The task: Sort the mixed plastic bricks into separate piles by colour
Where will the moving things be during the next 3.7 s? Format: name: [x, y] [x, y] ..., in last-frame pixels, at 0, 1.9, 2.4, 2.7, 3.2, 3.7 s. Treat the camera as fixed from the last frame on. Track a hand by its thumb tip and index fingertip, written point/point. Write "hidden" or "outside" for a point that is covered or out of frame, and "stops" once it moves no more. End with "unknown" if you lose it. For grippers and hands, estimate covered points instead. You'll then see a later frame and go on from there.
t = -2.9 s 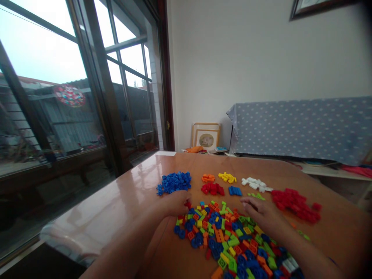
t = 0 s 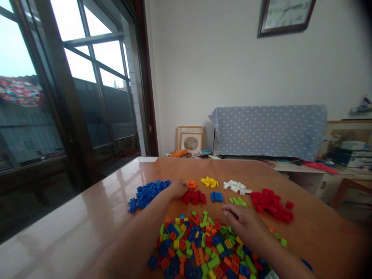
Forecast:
left hand: [190, 190]/[188, 189] [192, 190]/[189, 189] [181, 191]/[181, 197] unknown
right hand: [226, 212]/[221, 213] [227, 212]/[222, 213] [227, 212]/[221, 212] [227, 212]/[222, 212] [227, 211]/[222, 211] [221, 226]/[215, 217]

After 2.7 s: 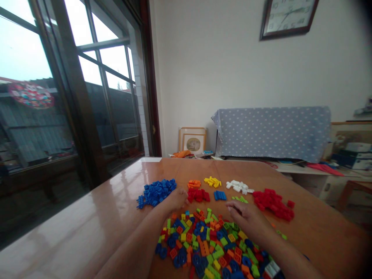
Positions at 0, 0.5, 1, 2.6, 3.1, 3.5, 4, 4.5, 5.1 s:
red brick: hidden hidden [219, 216] [271, 190] hidden hidden hidden hidden hidden
right hand: [230, 208]/[226, 208] [231, 207]/[226, 207] [225, 220]/[219, 212] [268, 189]/[269, 189] [279, 195]/[280, 191] [273, 197]/[272, 199] [262, 201]/[261, 202] [248, 216]/[245, 216] [240, 250]/[231, 247]

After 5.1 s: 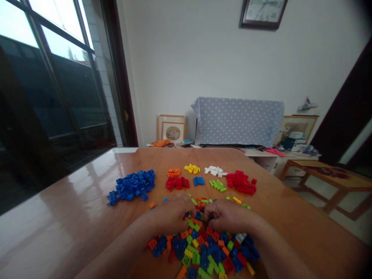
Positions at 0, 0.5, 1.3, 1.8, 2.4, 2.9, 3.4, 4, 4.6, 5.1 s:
long red brick: hidden hidden [200, 225] [198, 208] [196, 204] [201, 200] [200, 191] [185, 183] [179, 186] [178, 187]
left hand: [186, 224]/[195, 218] [178, 206]/[185, 204] [187, 211]/[185, 207] [185, 211]/[189, 209] [191, 207]/[196, 202] [184, 181]/[184, 176] [158, 177]/[158, 177] [156, 177]/[158, 179] stops
right hand: [216, 228]/[208, 227] [207, 238]/[205, 234] [210, 229]/[204, 225] [207, 210]/[202, 209] [203, 205]/[199, 204] [206, 197]/[208, 202] [209, 189]/[211, 194] [188, 180]/[191, 184] [187, 183]/[190, 186] unknown

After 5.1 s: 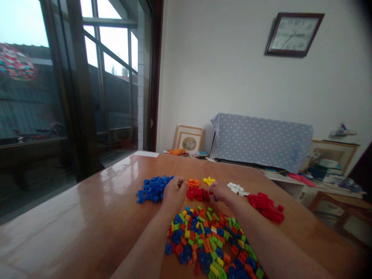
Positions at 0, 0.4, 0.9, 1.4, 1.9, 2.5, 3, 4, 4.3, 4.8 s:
left hand: [186, 183]/[187, 185] [185, 183]/[186, 185] [185, 183]/[186, 185] [186, 186]/[187, 188] [192, 201]/[195, 202] [199, 222]/[202, 219] [211, 229]/[207, 229] [201, 212]/[199, 218] [208, 210]/[203, 214] [209, 211]/[204, 214]

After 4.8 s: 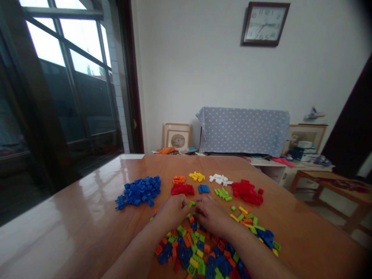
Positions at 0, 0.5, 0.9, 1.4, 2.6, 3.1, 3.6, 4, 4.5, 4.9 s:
left hand: [189, 207]/[184, 210] [188, 205]/[188, 207] [196, 207]/[195, 210] [190, 202]/[190, 204] [180, 209]/[183, 210] [187, 217]/[190, 214] [188, 206]/[190, 206] [191, 205]/[193, 206] [195, 207]/[196, 199] [200, 211]/[200, 202]
right hand: [199, 216]/[196, 214] [202, 206]/[200, 207] [199, 204]/[198, 200] [229, 187]/[230, 191] [227, 188]/[225, 183] [213, 201]/[209, 197] [206, 211]/[198, 205] [209, 213]/[202, 211] [203, 204]/[202, 203] [202, 207]/[201, 207]

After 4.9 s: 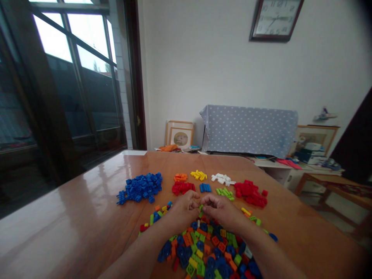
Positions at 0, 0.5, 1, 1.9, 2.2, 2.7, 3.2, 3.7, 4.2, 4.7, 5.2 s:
lime green brick: [201, 208] [226, 198] [227, 200] hidden hidden hidden hidden hidden hidden hidden hidden
heap of mixed-colour bricks: [208, 245] [208, 245] [208, 245] [208, 245] [208, 245] [203, 248] [203, 246] [203, 244] [203, 240] [202, 237] [205, 236]
left hand: [201, 210]/[201, 201] [193, 198]/[193, 192] [192, 197]/[192, 193] [194, 198]/[195, 198] [191, 196]/[192, 196] [177, 186]/[179, 187] [175, 186]/[178, 187] [175, 186]/[176, 189] [174, 184]/[177, 188] [180, 187]/[181, 191] [182, 191]/[183, 194]
right hand: [204, 207]/[202, 207] [231, 197]/[228, 196] [233, 197]/[230, 197] [254, 170]/[251, 169] [243, 177]/[239, 180] [220, 266]/[213, 231] unknown

